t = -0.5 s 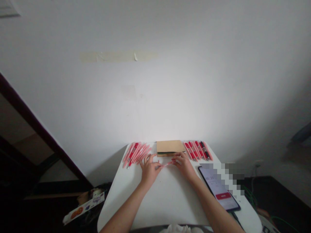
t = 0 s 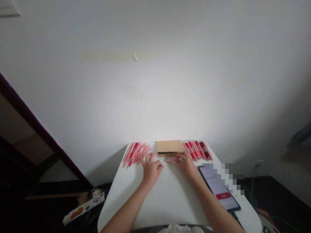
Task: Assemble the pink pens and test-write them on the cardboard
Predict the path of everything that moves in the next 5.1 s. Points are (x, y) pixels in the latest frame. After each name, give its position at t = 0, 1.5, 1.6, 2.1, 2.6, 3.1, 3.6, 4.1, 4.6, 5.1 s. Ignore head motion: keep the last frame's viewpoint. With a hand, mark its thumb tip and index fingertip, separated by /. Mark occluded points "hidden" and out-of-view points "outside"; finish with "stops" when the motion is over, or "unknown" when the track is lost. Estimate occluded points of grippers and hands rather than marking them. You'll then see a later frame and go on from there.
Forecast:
pink pen barrel: (172, 161) (168, 166) (167, 166) (166, 165) stops
white pen refill: hidden (153, 153) (153, 153) (153, 153) (153, 153) (153, 153) (152, 155) (155, 154) (165, 161) (166, 162)
pink pen grip section: hidden hidden hidden hidden hidden hidden (151, 160) (151, 160) (159, 164) (160, 164)
left hand: (162, 167)/(161, 167) (156, 163)/(156, 163) (155, 163)/(155, 163) (155, 163)/(154, 163) (154, 164)/(154, 162) (152, 164)/(151, 159) (151, 161)/(149, 163) (151, 159)/(150, 160) (159, 164)/(158, 163) (159, 164)/(159, 163)
right hand: (176, 158)/(175, 158) (170, 164)/(167, 163) (169, 165)/(166, 162) (167, 167)/(163, 162) (172, 165)/(169, 164) (172, 165)/(170, 164) (172, 165)/(170, 164) (172, 163)/(169, 164) (173, 160)/(171, 156) (174, 160)/(171, 161)

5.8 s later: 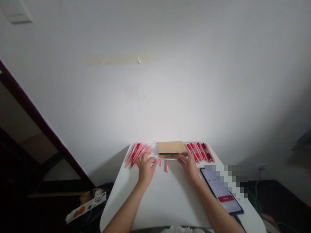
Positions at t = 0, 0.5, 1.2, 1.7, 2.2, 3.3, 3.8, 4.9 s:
left hand: (156, 162)/(156, 161) (154, 161)/(153, 160) (153, 161)/(151, 165) (153, 163)/(151, 166) (154, 163)/(152, 165) (157, 164)/(157, 165) (156, 163)/(157, 166) (162, 167)/(162, 164)

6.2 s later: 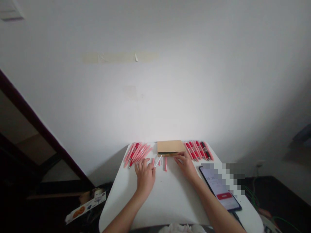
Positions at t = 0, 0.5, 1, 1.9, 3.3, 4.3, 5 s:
left hand: (153, 169)/(154, 168) (154, 168)/(155, 162) (155, 169)/(155, 161) (151, 165)/(150, 161) (152, 164)/(149, 162) (152, 164)/(149, 162) (157, 165)/(157, 164)
right hand: (176, 159)/(174, 159) (176, 159)/(174, 159) (176, 159)/(174, 159) (175, 164)/(172, 164) (164, 166)/(164, 163) (165, 166)/(162, 163) (175, 163)/(175, 159)

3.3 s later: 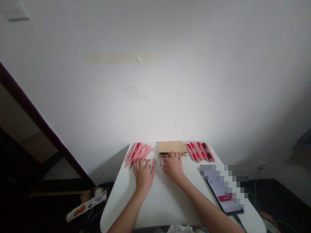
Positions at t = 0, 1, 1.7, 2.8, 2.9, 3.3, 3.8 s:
pink pen grip section: (154, 162) (154, 162) hidden hidden hidden (155, 162) (162, 162)
left hand: (153, 163)/(150, 161) (153, 164)/(151, 161) (158, 164)/(159, 163) (156, 162)/(157, 163) (155, 162)/(156, 162) (155, 161)/(156, 161) (161, 163)/(161, 164)
right hand: (165, 165)/(165, 163) (167, 166)/(163, 162) (176, 163)/(176, 159) (178, 163)/(175, 161) (179, 163)/(174, 162) (179, 163)/(176, 163) (174, 162)/(172, 162)

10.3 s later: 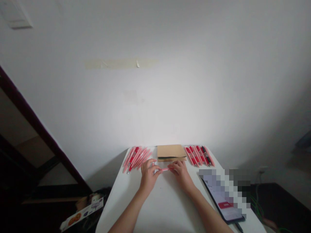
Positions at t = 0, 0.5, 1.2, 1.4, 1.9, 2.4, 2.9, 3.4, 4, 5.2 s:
pink pen barrel: (166, 169) (166, 169) (172, 164) (174, 162) (174, 163) (174, 163) (173, 163) (173, 163) (174, 163) (171, 167)
right hand: (172, 168)/(168, 168) (172, 168)/(168, 167) (174, 165)/(170, 163) (174, 164)/(173, 164) (174, 164)/(173, 165) (175, 165)/(174, 162) (174, 165)/(172, 162) (174, 165)/(171, 162) stops

